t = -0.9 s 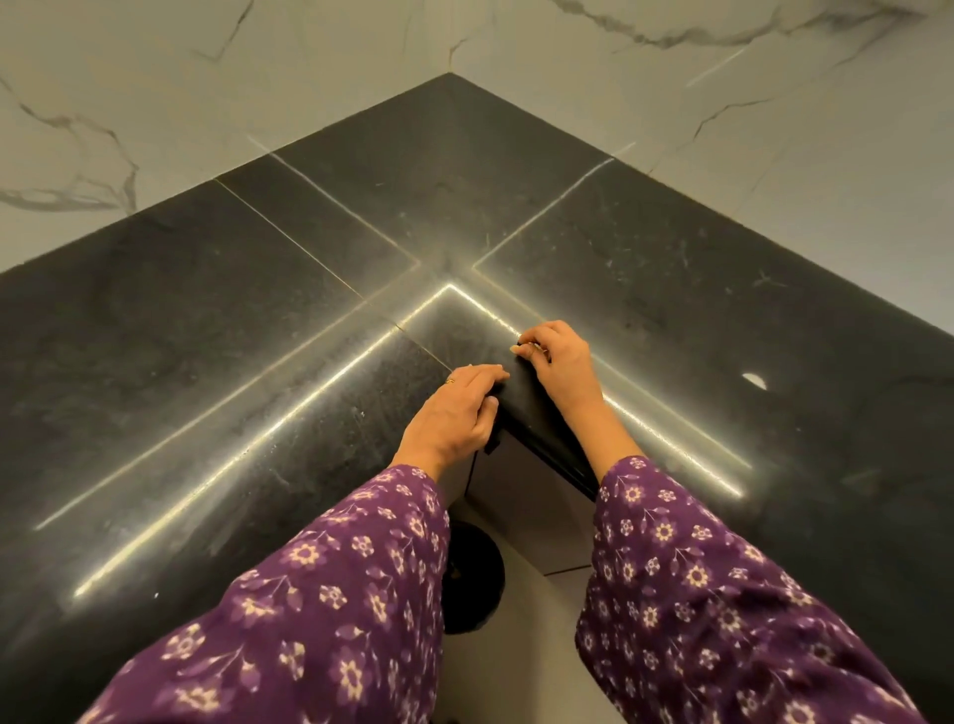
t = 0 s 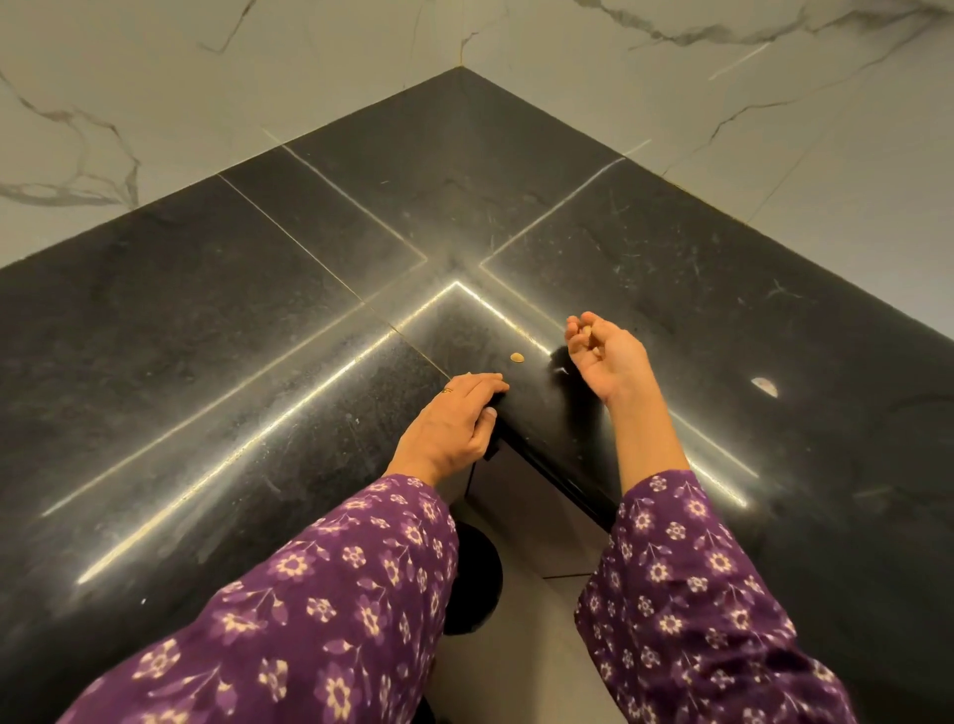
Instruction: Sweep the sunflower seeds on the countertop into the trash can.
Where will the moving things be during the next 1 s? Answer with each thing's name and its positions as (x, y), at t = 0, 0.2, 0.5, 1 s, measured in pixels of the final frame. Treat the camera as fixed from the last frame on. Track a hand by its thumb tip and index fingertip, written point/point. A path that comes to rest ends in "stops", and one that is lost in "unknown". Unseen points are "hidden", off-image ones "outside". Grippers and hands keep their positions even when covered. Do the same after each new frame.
small bunch of sunflower seeds: (587, 337) (588, 352) (589, 377) (592, 426)
pale sunflower seed: (516, 357) (516, 357) (513, 361) (574, 386)
right hand: (584, 341)/(581, 323) (552, 329)/(544, 348) (502, 364)/(513, 359) (566, 369)/(568, 387)

